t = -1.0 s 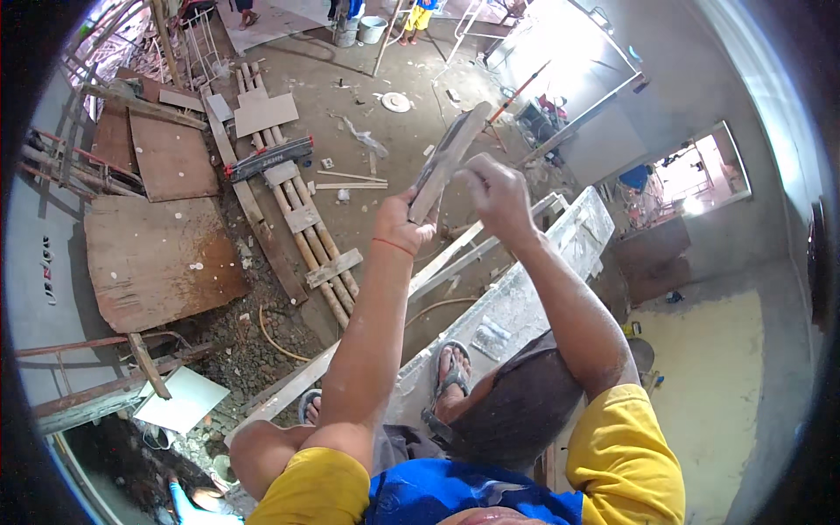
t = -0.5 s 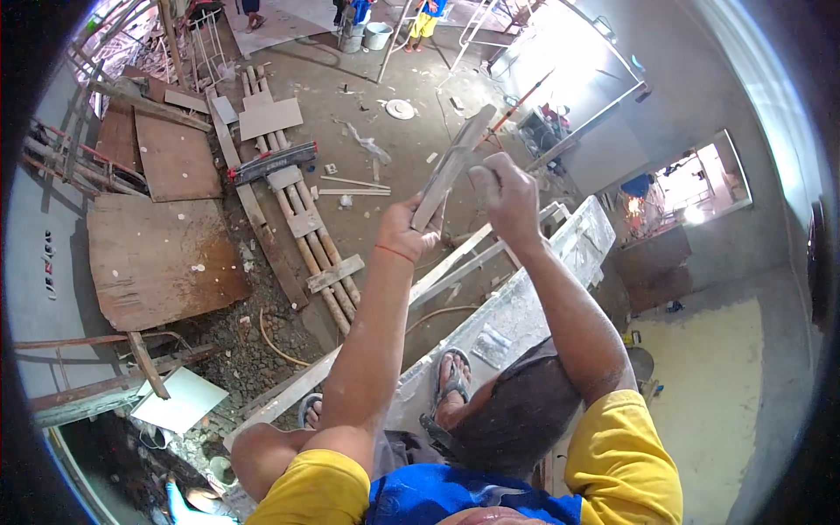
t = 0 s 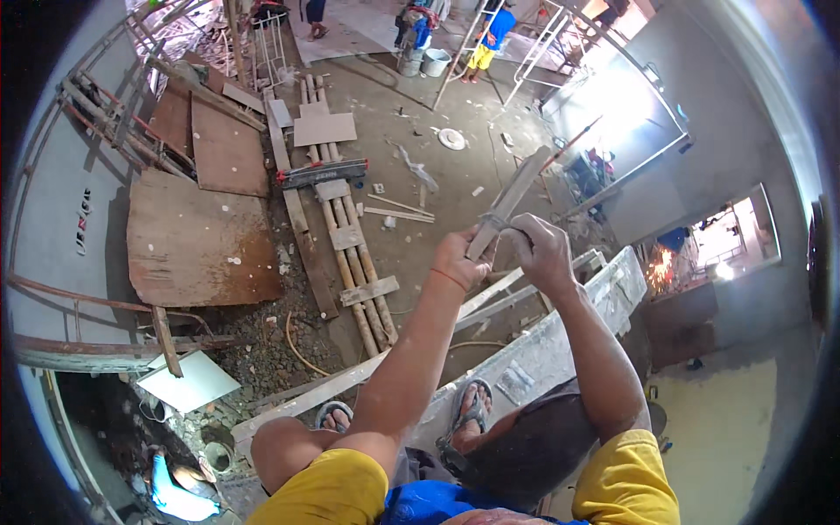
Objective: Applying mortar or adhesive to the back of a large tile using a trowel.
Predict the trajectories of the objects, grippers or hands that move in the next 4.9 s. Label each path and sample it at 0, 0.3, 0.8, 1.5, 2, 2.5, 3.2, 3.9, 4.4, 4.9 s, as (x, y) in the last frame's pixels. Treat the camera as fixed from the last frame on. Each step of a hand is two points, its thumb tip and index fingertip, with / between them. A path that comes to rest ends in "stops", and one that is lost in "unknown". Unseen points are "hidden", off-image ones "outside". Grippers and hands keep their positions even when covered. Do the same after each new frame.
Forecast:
flat rectangular plastering trowel: (508, 202) (507, 202) (503, 199) (489, 194) (491, 190) (482, 185) (498, 184) (488, 192) (492, 198) (492, 201)
small metal putty knife: (508, 231) (507, 240) (524, 220) (516, 217) (501, 225) (474, 246) (493, 238) (495, 250) (517, 226) (531, 215)
left hand: (478, 220)/(490, 219) (474, 218)/(485, 218) (466, 216)/(476, 212) (451, 209)/(462, 206) (451, 206)/(462, 203) (456, 209)/(474, 202) (463, 209)/(472, 202) (447, 203)/(457, 201) stops
right hand: (521, 221)/(523, 219) (514, 225)/(519, 221) (517, 220)/(523, 219) (517, 217)/(520, 223) (502, 231)/(508, 227) (490, 249)/(489, 239) (499, 239)/(506, 232) (497, 242)/(500, 237) (511, 227)/(515, 224) (518, 219)/(522, 221)

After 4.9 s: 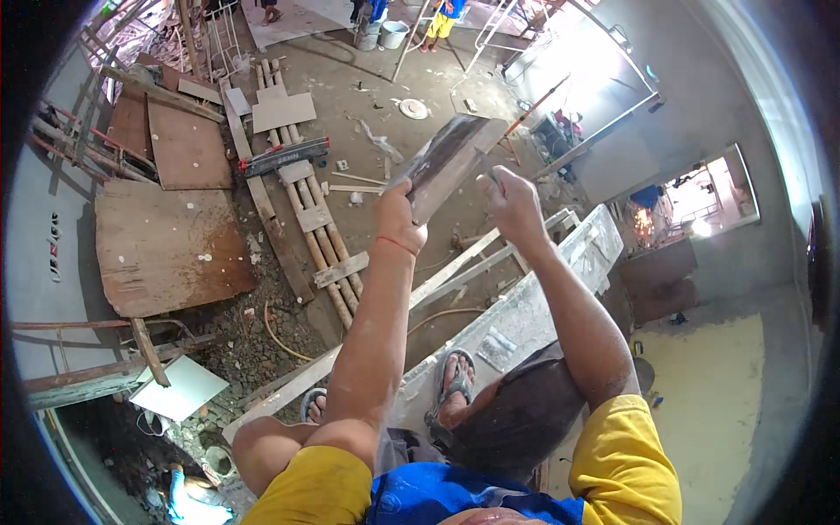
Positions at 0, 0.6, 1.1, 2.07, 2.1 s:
small metal putty knife: (491, 176) (452, 211) (470, 190) (470, 202) (463, 212)
left hand: (402, 174)/(410, 169) (405, 175)/(416, 173) (419, 181)/(430, 177) (428, 191)/(443, 182) (428, 192)/(443, 183)
right hand: (478, 181)/(483, 183) (459, 206)/(455, 202) (463, 202)/(459, 199) stops

